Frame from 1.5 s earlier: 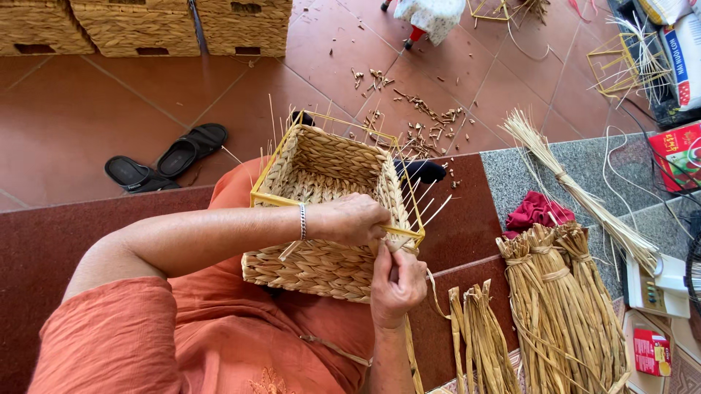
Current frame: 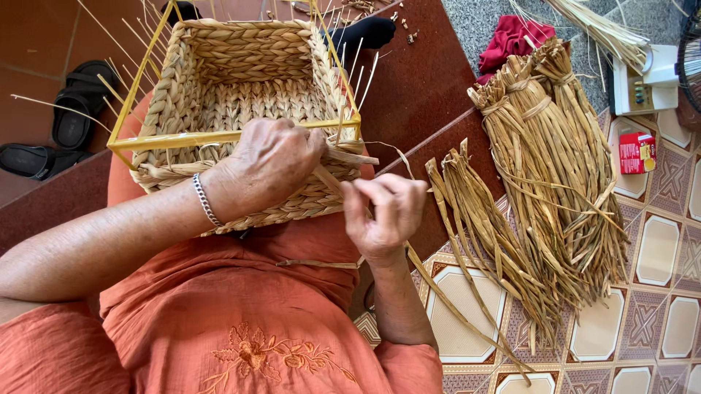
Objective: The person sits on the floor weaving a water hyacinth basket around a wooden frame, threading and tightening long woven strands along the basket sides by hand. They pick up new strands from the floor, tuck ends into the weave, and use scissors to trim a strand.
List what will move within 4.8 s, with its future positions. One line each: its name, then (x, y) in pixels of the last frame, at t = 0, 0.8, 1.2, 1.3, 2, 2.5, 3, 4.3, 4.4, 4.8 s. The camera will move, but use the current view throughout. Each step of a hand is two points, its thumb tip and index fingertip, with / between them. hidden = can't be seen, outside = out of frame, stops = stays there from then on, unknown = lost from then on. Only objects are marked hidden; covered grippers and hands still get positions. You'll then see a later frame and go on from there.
woven water hyacinth basket with yellow frame: (243, 120) (263, 139) (275, 142) (273, 142) (246, 123) (244, 119) (245, 117) (246, 118) (245, 119) (238, 117)
long water hyacinth weaving strand: (334, 184) (355, 233) (329, 259) (326, 257) (308, 262) (352, 247) (409, 173) (430, 176) (430, 183) (388, 167)
dried water hyacinth strand: hidden (473, 251) (479, 263) (480, 261) (432, 218) (426, 196) (434, 191) (433, 216) (435, 213) (409, 198)
left hand: (310, 159)/(296, 147) (277, 187)/(302, 178) (264, 189)/(291, 181) (264, 190)/(294, 178) (275, 191)/(294, 171) (291, 174)/(306, 153) (300, 157)/(301, 139) (303, 150)/(312, 133) (300, 151)/(316, 126) (309, 149)/(322, 128)
right hand: (345, 180)/(364, 179) (428, 196)/(429, 195) (447, 185)/(456, 184) (448, 187)/(455, 187) (339, 186)/(352, 182) (314, 151)/(326, 147) (313, 141)/(322, 135) (346, 154)/(362, 159) (350, 155)/(367, 155) (338, 195)/(339, 191)

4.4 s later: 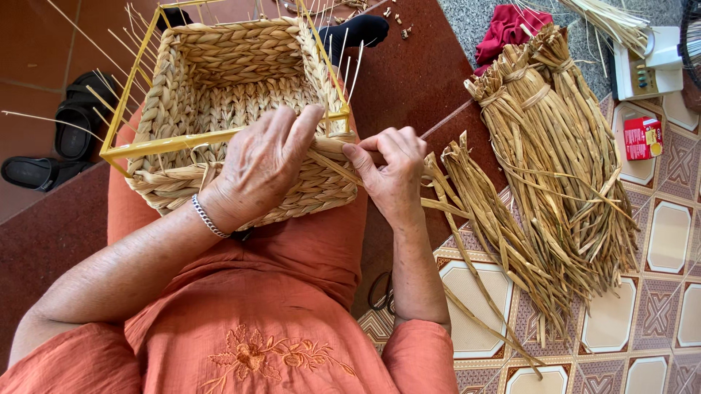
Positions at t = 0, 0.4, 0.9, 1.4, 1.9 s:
long water hyacinth weaving strand: (427, 175) (385, 161) (385, 166) (379, 186) (403, 243)
dried water hyacinth strand: (433, 205) (406, 191) (417, 187) (405, 221) (334, 172)
left hand: (294, 149)/(308, 122) (304, 147)/(316, 124) (308, 164)/(330, 133) (305, 172)/(332, 131) (328, 175)/(335, 145)
right hand: (345, 150)/(363, 149) (337, 192)/(337, 188) (357, 166)/(345, 172) (353, 185)/(342, 183) (342, 157)/(349, 154)

